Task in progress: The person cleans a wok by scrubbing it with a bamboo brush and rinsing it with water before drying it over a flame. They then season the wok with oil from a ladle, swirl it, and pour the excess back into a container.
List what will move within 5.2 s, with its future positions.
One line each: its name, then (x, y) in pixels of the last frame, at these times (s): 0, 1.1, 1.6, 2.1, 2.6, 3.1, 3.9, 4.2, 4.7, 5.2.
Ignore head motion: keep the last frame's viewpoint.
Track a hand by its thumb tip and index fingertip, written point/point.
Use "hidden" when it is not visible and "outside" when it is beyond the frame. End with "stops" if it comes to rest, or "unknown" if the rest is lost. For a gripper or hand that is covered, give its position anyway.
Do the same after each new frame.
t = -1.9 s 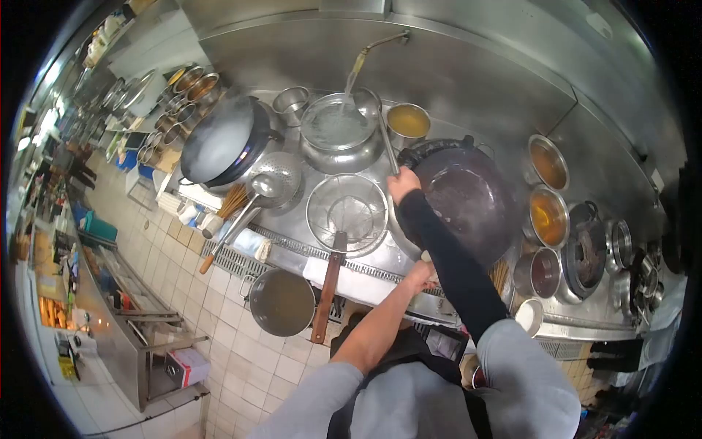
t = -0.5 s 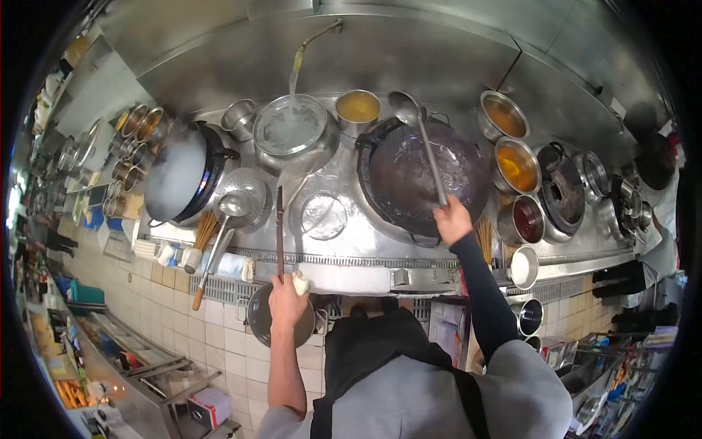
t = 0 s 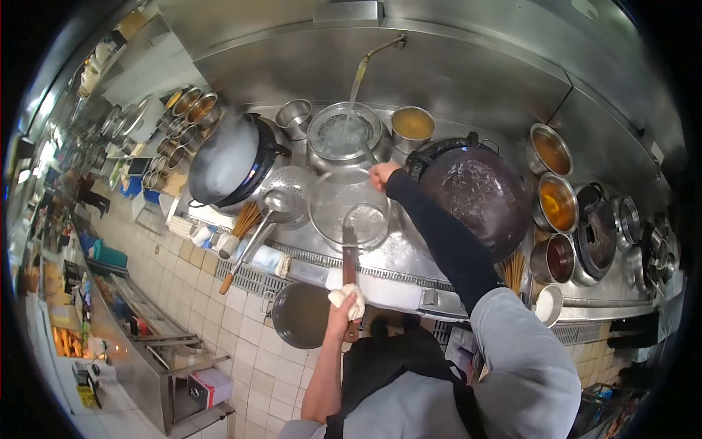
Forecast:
long steel ladle: (366, 148) (503, 234) (459, 238) (372, 264) (379, 268) stops
mesh strainer with wooden handle: (350, 222) (365, 232) stops
bamboo wok brush: (512, 274) (512, 274) (512, 274) (512, 274) (516, 283) (550, 270) (459, 174) (473, 226) (484, 191) (506, 229)
small white cloth: (348, 300) (342, 311) (331, 311) (342, 301) (447, 276) (459, 268) (459, 269) (453, 289) (415, 325) (396, 336)
left hand: (354, 295)/(356, 293) (340, 303)/(351, 304) (330, 303)/(333, 299) (344, 292)/(351, 290) (445, 258)/(450, 269) (464, 262)/(464, 264) (468, 258)/(467, 265) (458, 277)/(461, 288) (424, 320)/(423, 320) (404, 331)/(403, 328)
right hand: (375, 166)/(376, 170) (494, 280)/(498, 283) (459, 274)/(453, 278) (386, 318)/(393, 301) (507, 313)/(520, 301) (554, 303)/(546, 290) (463, 206)/(469, 197) (482, 240)/(484, 230) (487, 213)/(492, 206) (511, 244)/(512, 233)

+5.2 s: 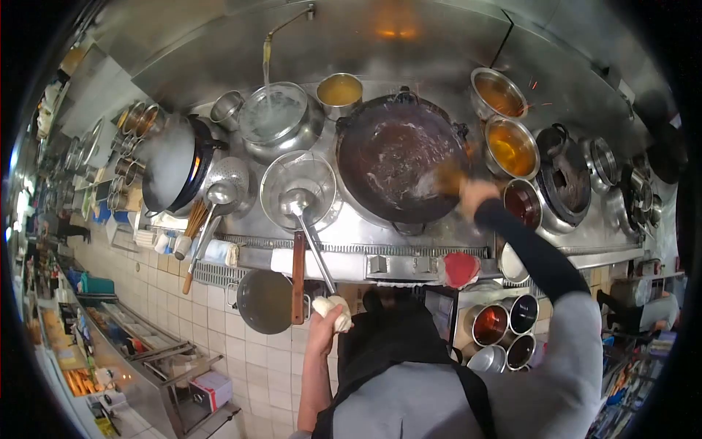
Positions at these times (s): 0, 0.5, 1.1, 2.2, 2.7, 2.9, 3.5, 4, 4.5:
large black wok: (401, 161) (401, 161) (401, 161) (401, 161) (403, 173) (401, 181) (414, 169) (425, 174) (368, 189)
bamboo wok brush: (449, 181) (442, 156) (454, 185) (482, 185) (488, 255) (493, 251) (490, 238) (468, 237) (488, 249)
small white cloth: (333, 311) (331, 311) (333, 310) (384, 259) (399, 239) (382, 246) (378, 211) (381, 239) (315, 238)
left hand: (339, 305)/(341, 301) (337, 304)/(339, 299) (339, 304)/(341, 301) (378, 242)/(390, 249) (406, 232)/(407, 235) (391, 242)/(391, 243) (390, 221)/(383, 216) (391, 247)/(373, 226) (329, 245)/(326, 237)
right hand: (454, 197)/(453, 185) (440, 180)/(445, 169) (462, 196)/(462, 185) (492, 206)/(491, 194) (486, 279)/(485, 272) (491, 271)/(489, 266) (488, 241)/(477, 248) (452, 238)/(443, 245) (484, 265)/(477, 260)

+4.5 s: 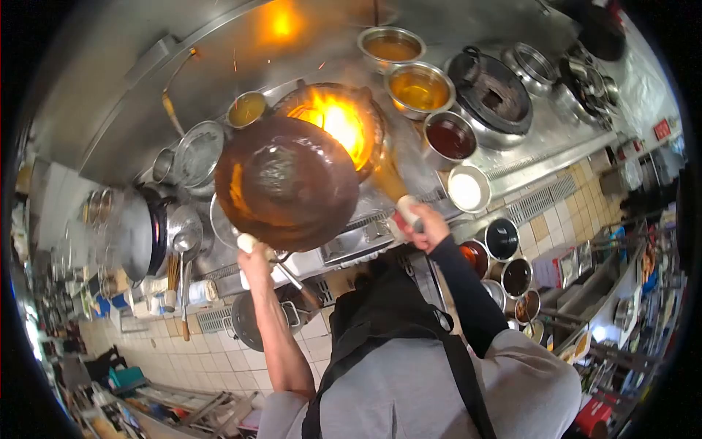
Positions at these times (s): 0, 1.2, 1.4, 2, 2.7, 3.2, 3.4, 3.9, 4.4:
large black wok: (287, 183) (314, 142) (314, 143) (315, 140) (312, 143) (317, 142) (317, 142) (317, 142) (327, 174)
bamboo wok brush: (394, 187) (320, 175) (319, 68) (283, 161) (314, 97) (298, 152) (333, 112) (368, 49) (410, 190)
small white cloth: (250, 244) (327, 207) (329, 205) (330, 206) (331, 206) (335, 240) (330, 249) (337, 227) (343, 249)
left hand: (263, 244)/(260, 239) (334, 197)/(335, 201) (335, 195)/(338, 198) (335, 196)/(339, 200) (333, 194)/(340, 201) (334, 224)/(340, 234) (332, 236)/(339, 246) (318, 213)/(337, 219) (344, 234)/(347, 236)
right hand: (412, 205)/(407, 203) (339, 149)/(339, 142) (329, 104)/(337, 97) (316, 158)/(317, 152) (323, 128)/(331, 122) (325, 163)/(325, 148) (329, 153)/(337, 147) (394, 86)/(399, 70) (412, 220)/(424, 197)

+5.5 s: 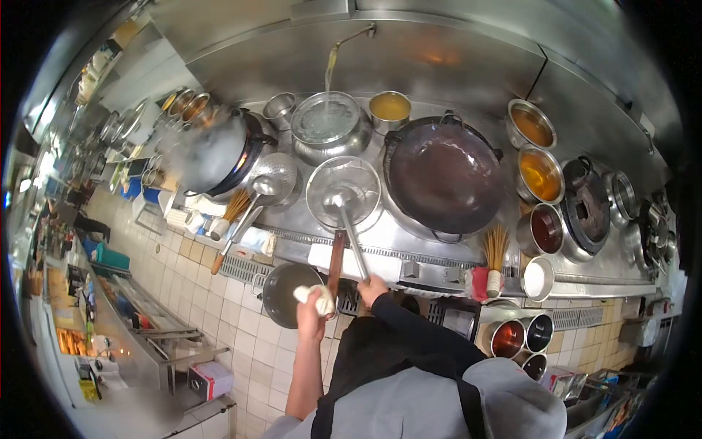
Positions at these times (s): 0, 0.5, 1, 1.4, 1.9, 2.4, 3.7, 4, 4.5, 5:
large black wok: (445, 178) (445, 178) (445, 178) (445, 178) (445, 178) (445, 178) (445, 178) (445, 178) (451, 178) (431, 180)
long steel ladle: (352, 236) (360, 74) (348, 147) (361, 133) (364, 178) (366, 226) (359, 241) stops
small white cloth: (315, 297) (291, 342) (314, 370) (322, 387) (317, 361) (318, 348) (283, 324) (323, 276) (434, 239) (396, 232)
swivel faucet spout: (337, 44) (322, 33) stops
left hand: (317, 291)/(322, 291) (286, 333)/(292, 336) (317, 363)/(318, 367) (325, 378)/(326, 382) (322, 355)/(322, 358) (325, 343)/(323, 346) (287, 315)/(286, 314) (329, 270)/(328, 269) (439, 226)/(442, 238) (405, 232)/(403, 231)
right hand: (356, 283)/(360, 285) (361, 104)/(367, 112) (357, 162)/(356, 167) (360, 159)/(366, 163) (384, 210)/(383, 216) (382, 278)/(387, 261) (430, 328)/(431, 328) (435, 328)/(434, 330) (444, 331)/(443, 332) (441, 324)/(440, 325)

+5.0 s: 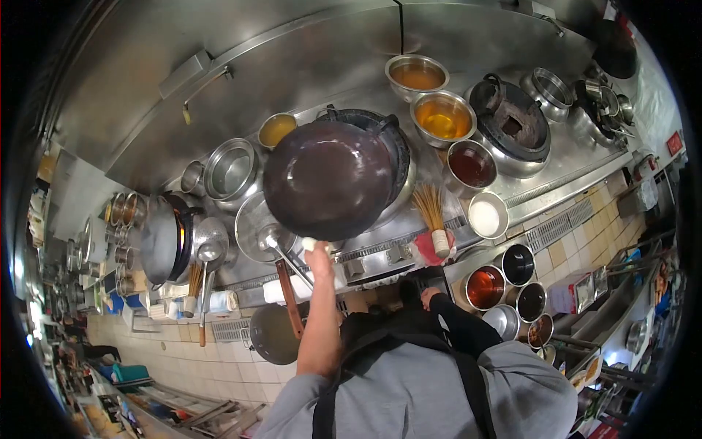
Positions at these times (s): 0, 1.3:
large black wok: (329, 181) (354, 171)
small white cloth: (315, 245) (352, 238)
left hand: (323, 241)/(322, 240) (358, 231)/(357, 233)

